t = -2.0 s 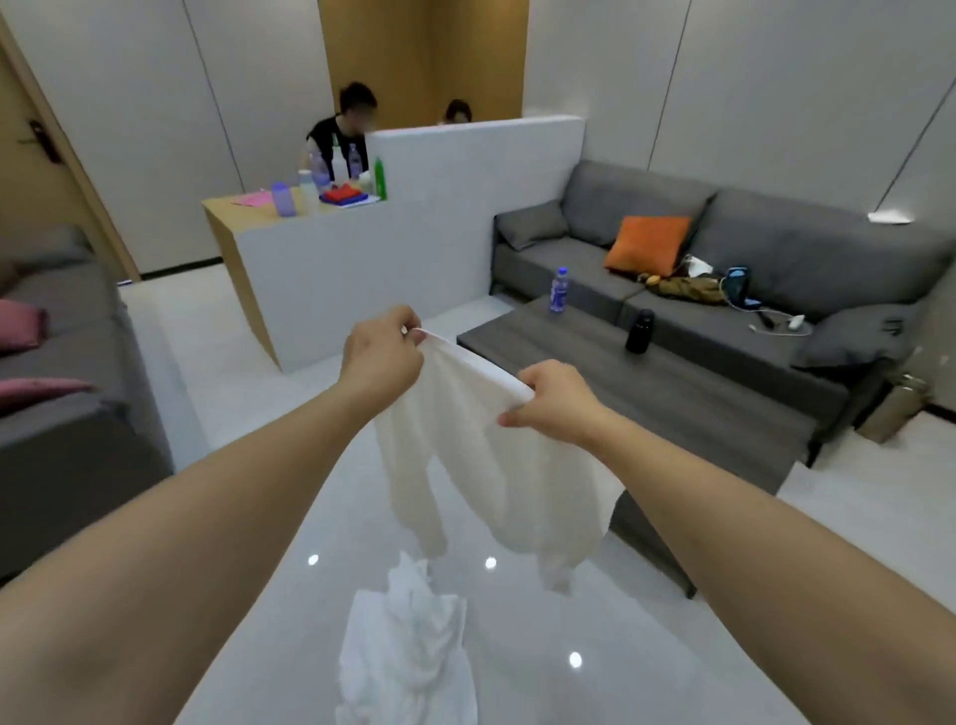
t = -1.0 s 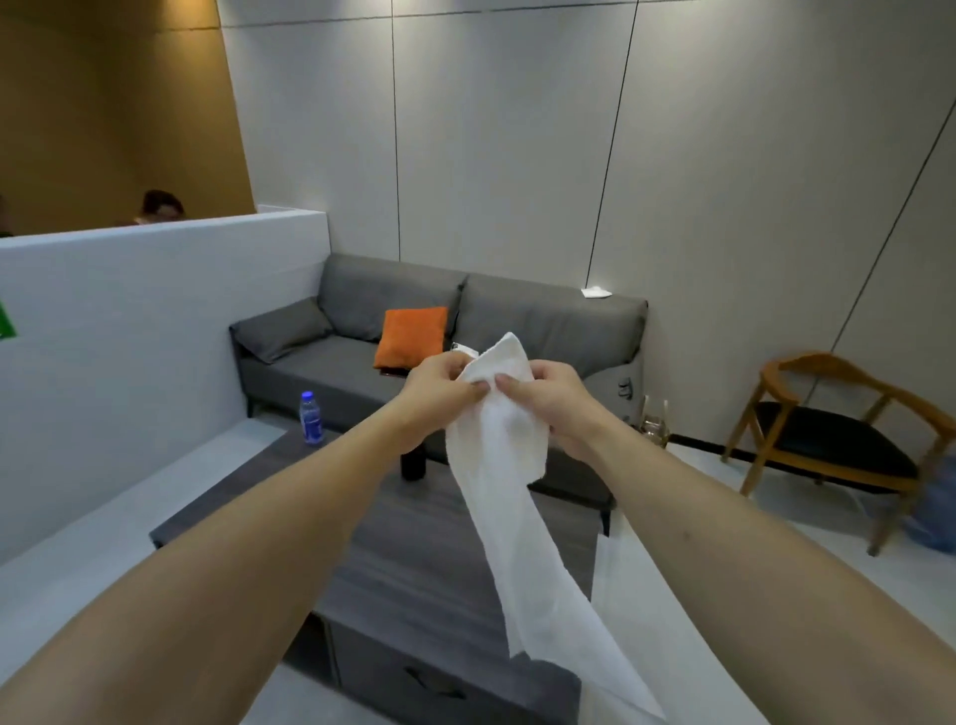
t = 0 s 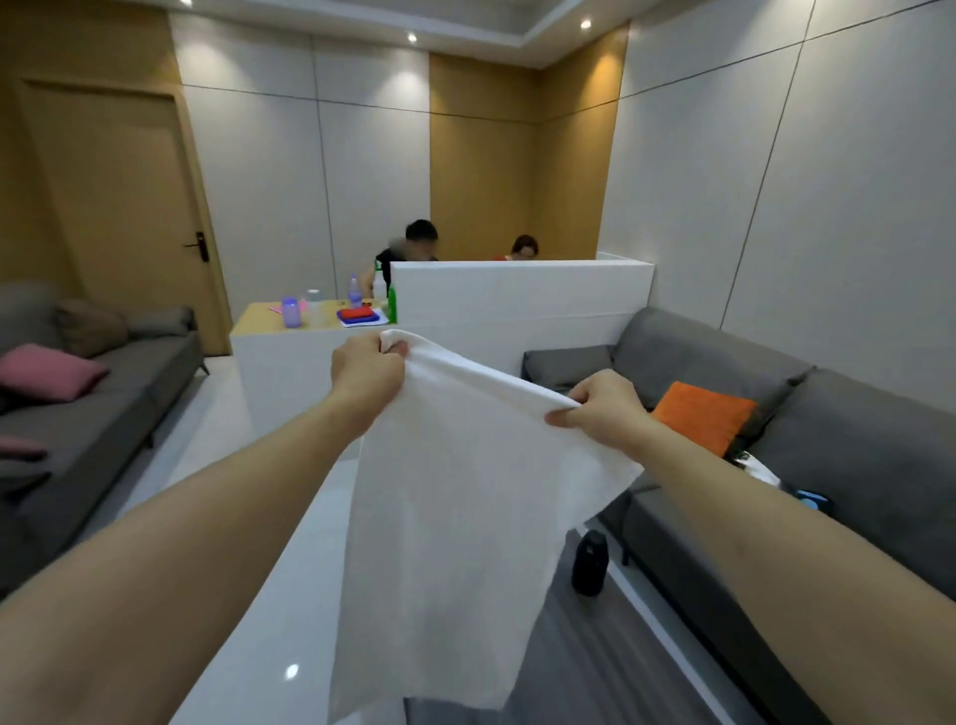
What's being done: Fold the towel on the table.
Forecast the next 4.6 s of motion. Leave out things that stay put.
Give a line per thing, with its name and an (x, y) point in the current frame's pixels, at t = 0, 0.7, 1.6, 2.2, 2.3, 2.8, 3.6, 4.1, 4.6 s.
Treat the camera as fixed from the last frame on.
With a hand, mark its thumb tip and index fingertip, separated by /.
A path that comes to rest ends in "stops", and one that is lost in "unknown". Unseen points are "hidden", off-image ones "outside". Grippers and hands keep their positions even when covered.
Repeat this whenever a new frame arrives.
white towel: (456, 516) (434, 410) (517, 416) (571, 660) (585, 717) outside (560, 711) (551, 724) outside
left hand: (394, 341)/(403, 347) (359, 317)/(361, 317) (425, 423)/(433, 422) outside outside outside (471, 660)/(470, 663) outside outside
right hand: (549, 420)/(578, 428) (499, 324)/(508, 320) (581, 420)/(575, 419) outside outside outside (622, 636)/(622, 635) outside outside

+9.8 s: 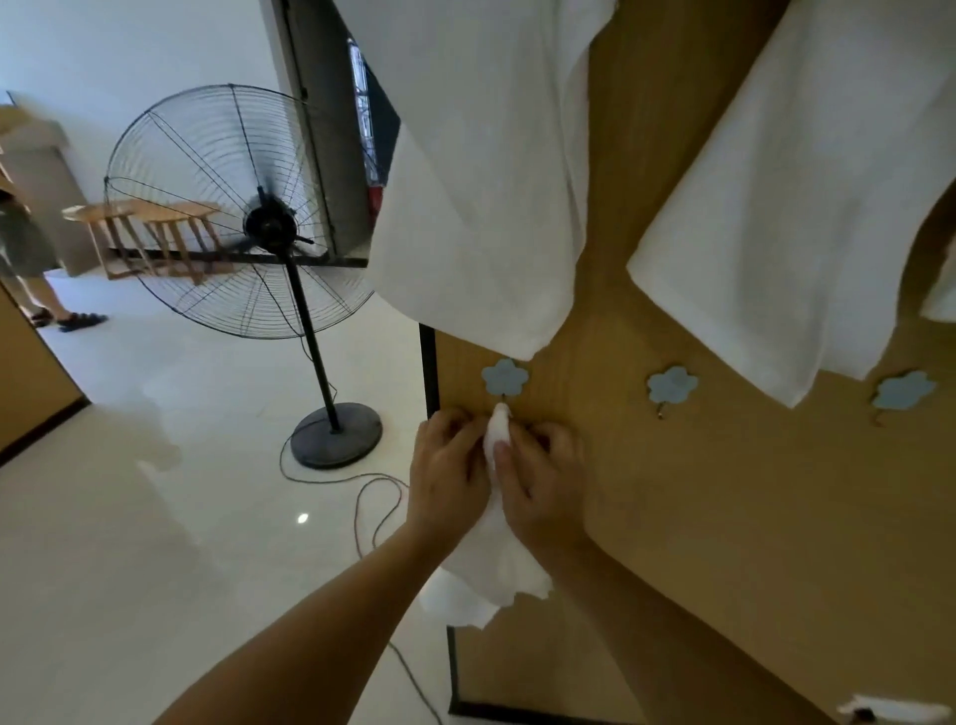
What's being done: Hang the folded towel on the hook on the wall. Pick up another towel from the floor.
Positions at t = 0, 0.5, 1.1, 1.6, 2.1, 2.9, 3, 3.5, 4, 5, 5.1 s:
white towel: (490, 553) (443, 552) (414, 514) hidden hidden hidden hidden hidden hidden hidden hidden
left hand: (487, 441)/(488, 430) (432, 477)/(442, 478) (505, 555)/(533, 527) unknown
right hand: (510, 439)/(513, 417) (484, 476)/(515, 468) (511, 620)/(614, 589) unknown

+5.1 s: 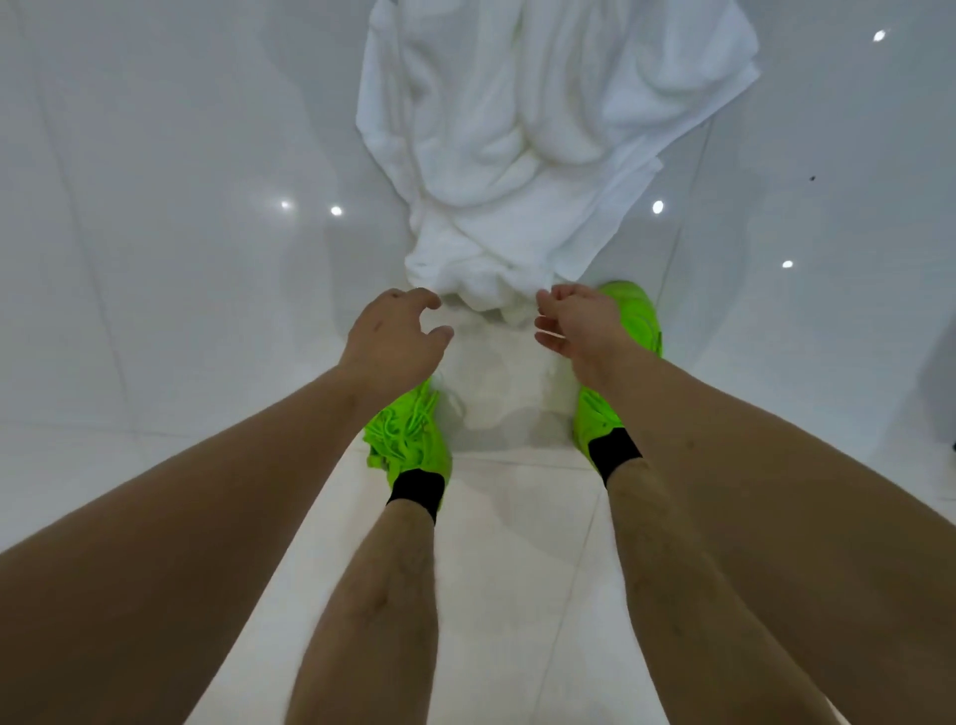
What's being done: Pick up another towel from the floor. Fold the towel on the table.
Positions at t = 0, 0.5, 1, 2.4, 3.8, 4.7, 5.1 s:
white towel: (523, 157) outside hidden hidden hidden hidden hidden
right hand: (534, 299)/(546, 299) outside unknown

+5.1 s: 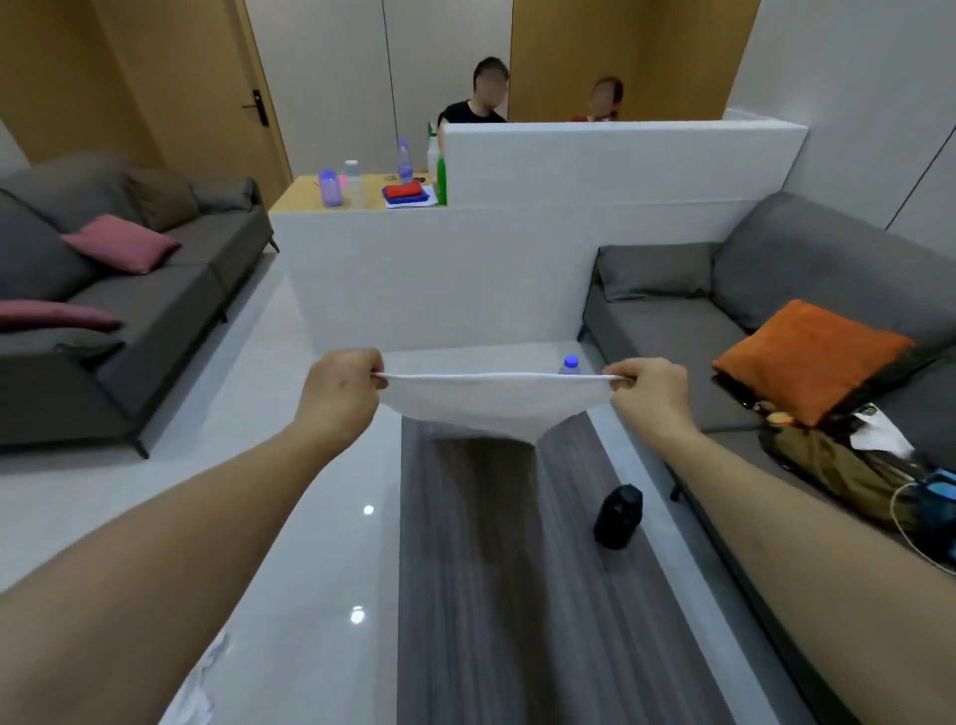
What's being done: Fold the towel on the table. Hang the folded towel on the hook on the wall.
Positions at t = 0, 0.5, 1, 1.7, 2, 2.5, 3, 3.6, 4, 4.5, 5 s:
white towel: (496, 401) (522, 675) outside (521, 676) (516, 664) (516, 664) (508, 682) outside hidden hidden hidden
left hand: (366, 374)/(374, 384) outside outside (425, 598)/(426, 606) (447, 631)/(433, 609) outside outside outside unknown
right hand: (627, 384)/(606, 376) outside outside (621, 612)/(616, 613) (605, 628)/(610, 622) outside outside outside unknown

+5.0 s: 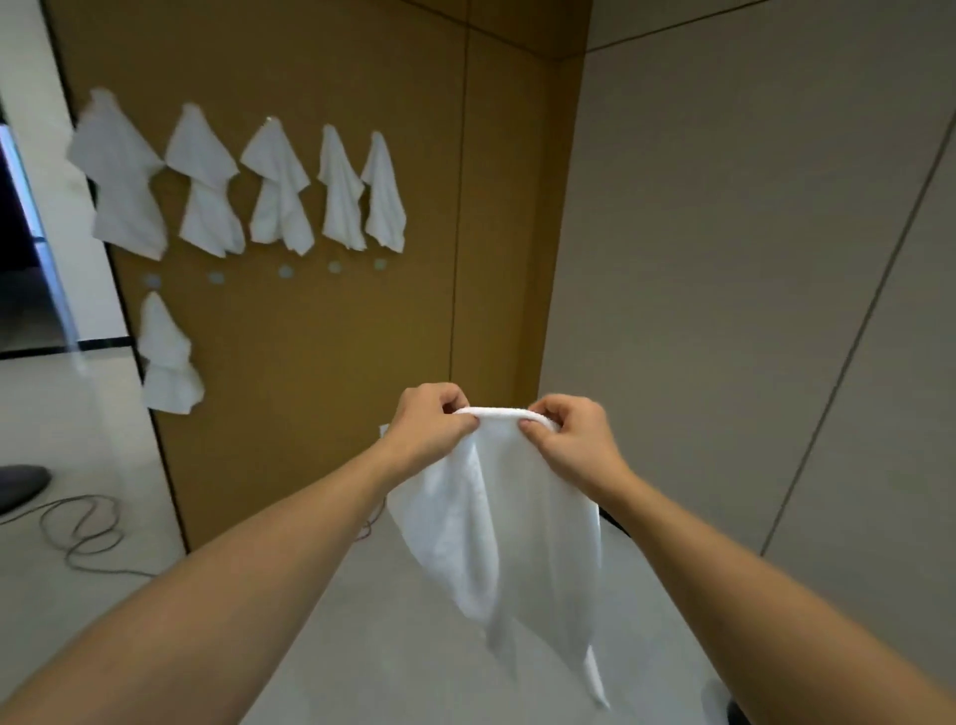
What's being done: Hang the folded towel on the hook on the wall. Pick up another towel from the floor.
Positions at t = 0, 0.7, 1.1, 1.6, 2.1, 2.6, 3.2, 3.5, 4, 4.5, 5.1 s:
white towel: (505, 531) (278, 353) (259, 328) (239, 298) (217, 295) (226, 308) (213, 313) (203, 318) (202, 308) hidden hidden
left hand: (470, 421)/(464, 427) (274, 329)/(269, 330) (236, 298)/(229, 306) (215, 282)/(214, 286) (202, 275)/(206, 275) (212, 296)/(216, 296) (202, 299)/(208, 301) (201, 297)/(208, 296) (280, 308)/(292, 304) (352, 396)/(372, 388) (374, 724)/outside
right hand: (524, 422)/(523, 430) (306, 323)/(307, 328) (263, 297)/(267, 302) (237, 280)/(253, 292) (223, 276)/(230, 284) (226, 296)/(230, 303) (215, 302)/(221, 306) (213, 316)/(231, 315) (285, 329)/(310, 321) (352, 421)/(386, 417) outside

